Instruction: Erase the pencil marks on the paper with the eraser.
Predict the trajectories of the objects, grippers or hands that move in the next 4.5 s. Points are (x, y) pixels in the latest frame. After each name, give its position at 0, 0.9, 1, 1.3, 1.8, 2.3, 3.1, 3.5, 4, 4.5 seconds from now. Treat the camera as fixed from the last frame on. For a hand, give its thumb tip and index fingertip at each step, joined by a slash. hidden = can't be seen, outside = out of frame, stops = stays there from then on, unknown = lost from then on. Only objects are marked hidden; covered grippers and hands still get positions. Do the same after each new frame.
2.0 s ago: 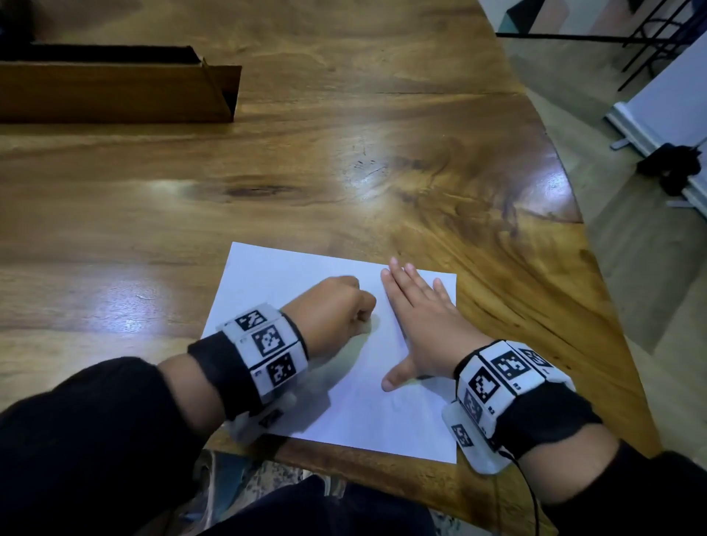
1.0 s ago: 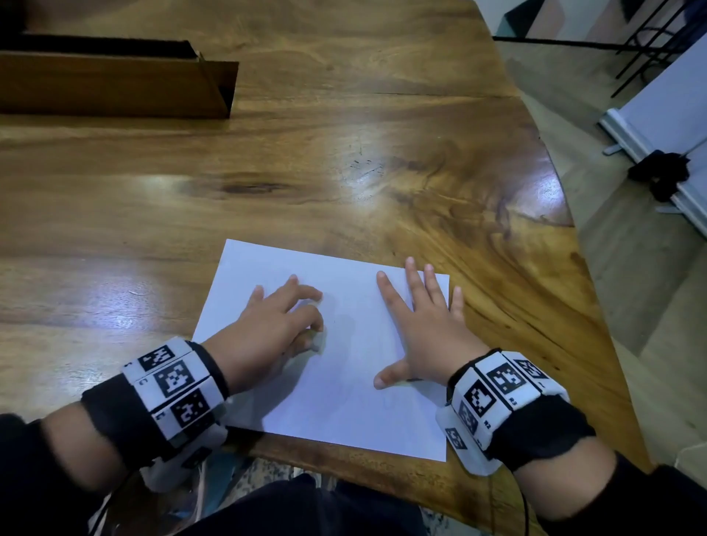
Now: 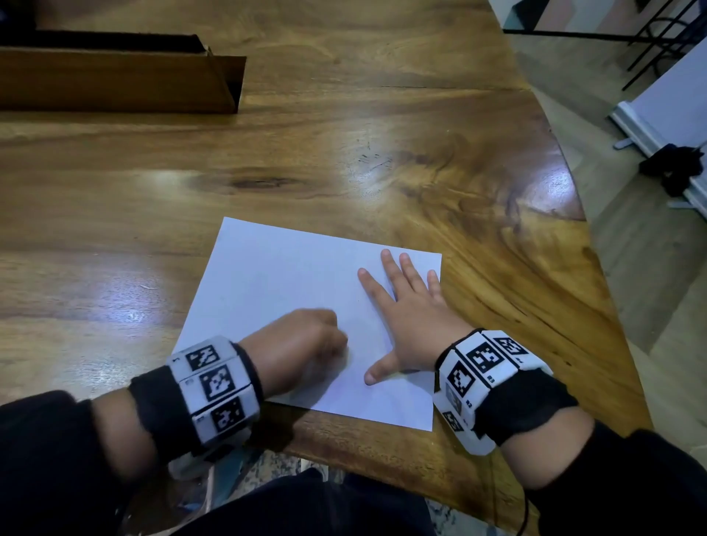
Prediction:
small white eraser: (338, 358) (320, 390) (330, 350) (316, 385) (348, 345) (350, 363) (346, 325) (344, 306) (362, 310) (370, 274)
left hand: (345, 356)/(334, 361) (314, 385)/(308, 389) (331, 352)/(325, 354) (315, 377)/(319, 381) (347, 343)/(342, 346) (347, 356)/(345, 364) (347, 363)/(345, 365) (348, 307)/(349, 296) (367, 308)/(367, 302) (367, 273)/(371, 272)
right hand: (364, 382)/(361, 268) (364, 383)/(361, 267) (365, 382)/(361, 268) (365, 383)/(361, 268) (364, 383)/(360, 267) (364, 383)/(361, 267) (363, 381)/(365, 263) (375, 368)/(389, 253) stops

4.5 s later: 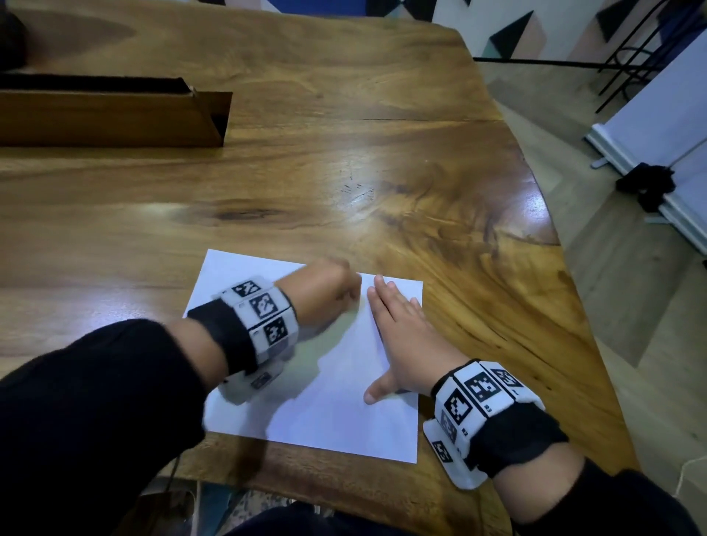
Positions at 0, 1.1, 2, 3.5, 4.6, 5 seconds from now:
small white eraser: (352, 303) (344, 345) (349, 402) (355, 352) (349, 368) (346, 374)
left hand: (349, 302)/(353, 301) (344, 338)/(337, 342) (344, 393)/(342, 395) (354, 344)/(358, 346) (345, 378)/(350, 385) (342, 366)/(354, 366)

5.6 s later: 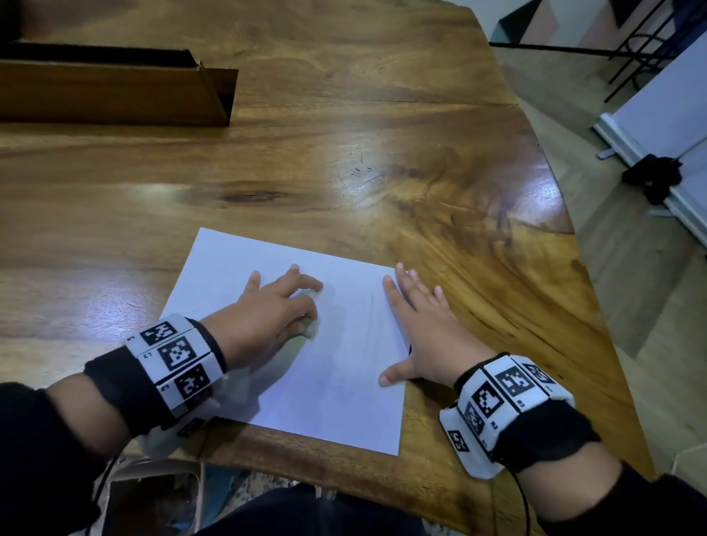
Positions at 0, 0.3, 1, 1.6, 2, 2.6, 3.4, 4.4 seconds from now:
small white eraser: (309, 327) (327, 316) (373, 287) (367, 308) (355, 342) (377, 311) (363, 364) (362, 314)
left hand: (306, 320)/(309, 331) (325, 309)/(329, 308) (371, 286)/(367, 283) (363, 303)/(358, 305) (355, 334)/(352, 338) (377, 307)/(374, 305) (366, 357)/(362, 360) (365, 308)/(362, 306)
right hand: (374, 381)/(387, 271) (368, 387)/(382, 275) (368, 395)/(385, 276) (368, 394)/(386, 276) (376, 402)/(399, 276) (375, 406)/(399, 278) stops

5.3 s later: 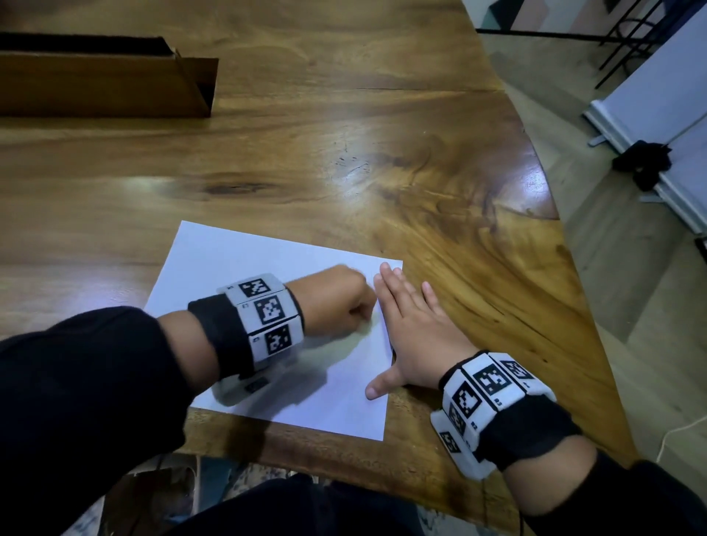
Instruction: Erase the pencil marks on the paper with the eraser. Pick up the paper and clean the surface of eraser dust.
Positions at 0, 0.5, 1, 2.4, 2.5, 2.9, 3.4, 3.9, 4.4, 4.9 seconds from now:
small white eraser: (363, 325) (371, 325) (360, 297) (324, 400) (337, 384) (344, 407) (338, 365) (326, 292) (316, 228) (314, 225)
left hand: (363, 319)/(365, 319) (366, 319)/(365, 322) (361, 293)/(364, 287) (320, 393)/(319, 398) (337, 373)/(340, 374) (345, 396)/(350, 402) (336, 356)/(333, 360) (346, 382)/(345, 384) (314, 220)/(316, 218) (197, 291)/(210, 252)
right hand: (360, 396)/(377, 269) (360, 395)/(378, 270) (361, 401)/(382, 270) (361, 405)/(382, 272) (362, 405)/(383, 273) (362, 406)/(383, 273) (363, 405)/(383, 271) (362, 402)/(382, 271) (361, 287)/(391, 249) (380, 279)/(380, 267)

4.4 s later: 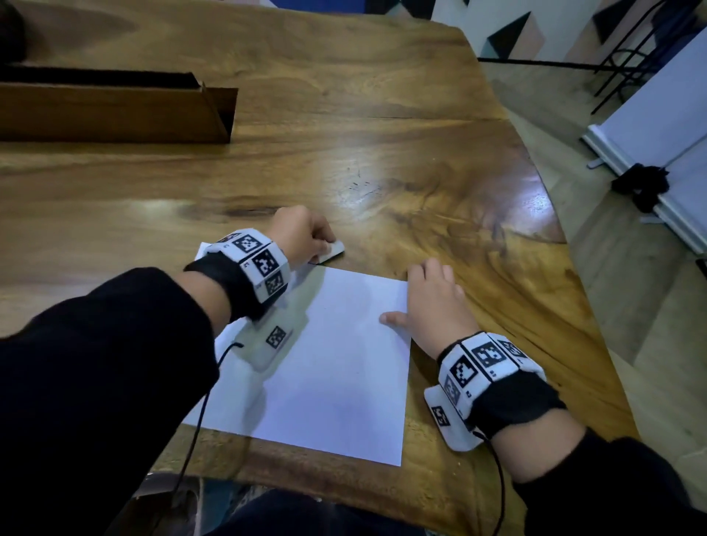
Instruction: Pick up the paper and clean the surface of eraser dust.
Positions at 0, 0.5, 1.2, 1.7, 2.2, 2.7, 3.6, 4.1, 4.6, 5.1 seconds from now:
white sheet of paper: (285, 343) (285, 342) (295, 382) (168, 489) outside outside outside outside outside outside
left hand: (331, 243)/(332, 241) (216, 312)/(229, 273) (136, 421)/(143, 413) outside outside outside outside outside outside outside
right hand: (376, 309)/(404, 271) (394, 301)/(394, 289) (412, 311)/(408, 313) (292, 333)/(290, 337) (36, 482)/(17, 503) (62, 516)/(42, 519) outside outside outside outside

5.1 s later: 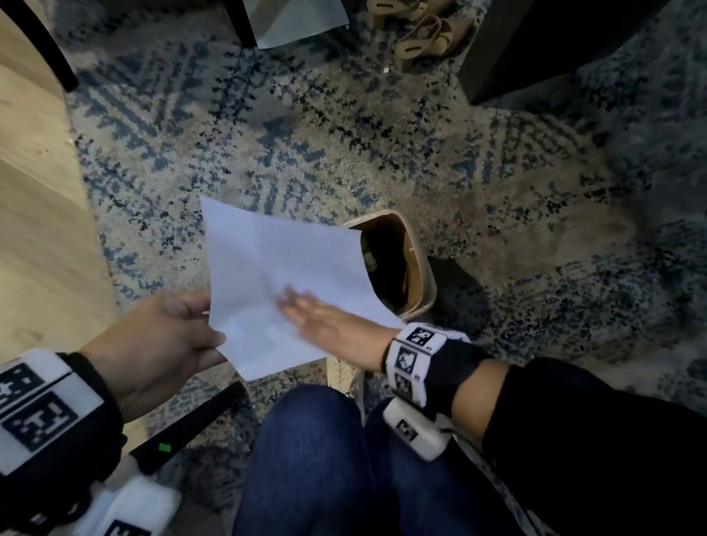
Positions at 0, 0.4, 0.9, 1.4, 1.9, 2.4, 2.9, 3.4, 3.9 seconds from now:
white sheet of paper: (293, 287) (291, 294) (289, 288) (287, 280) (273, 276) (284, 277) (285, 288) (268, 286) hidden
left hand: (227, 337)/(260, 301) (231, 346)/(271, 302) (216, 351)/(261, 302) (227, 334)/(263, 296) (212, 334)/(245, 298) (227, 335)/(261, 302) (205, 365)/(248, 299) (145, 381)/(217, 303) unknown
right hand: (297, 325)/(281, 300) (308, 298)/(313, 260) (357, 284)/(370, 280) (348, 320)/(343, 298) (368, 299)/(376, 274) (295, 307)/(287, 261) (307, 291)/(306, 249) (362, 314)/(366, 290) outside

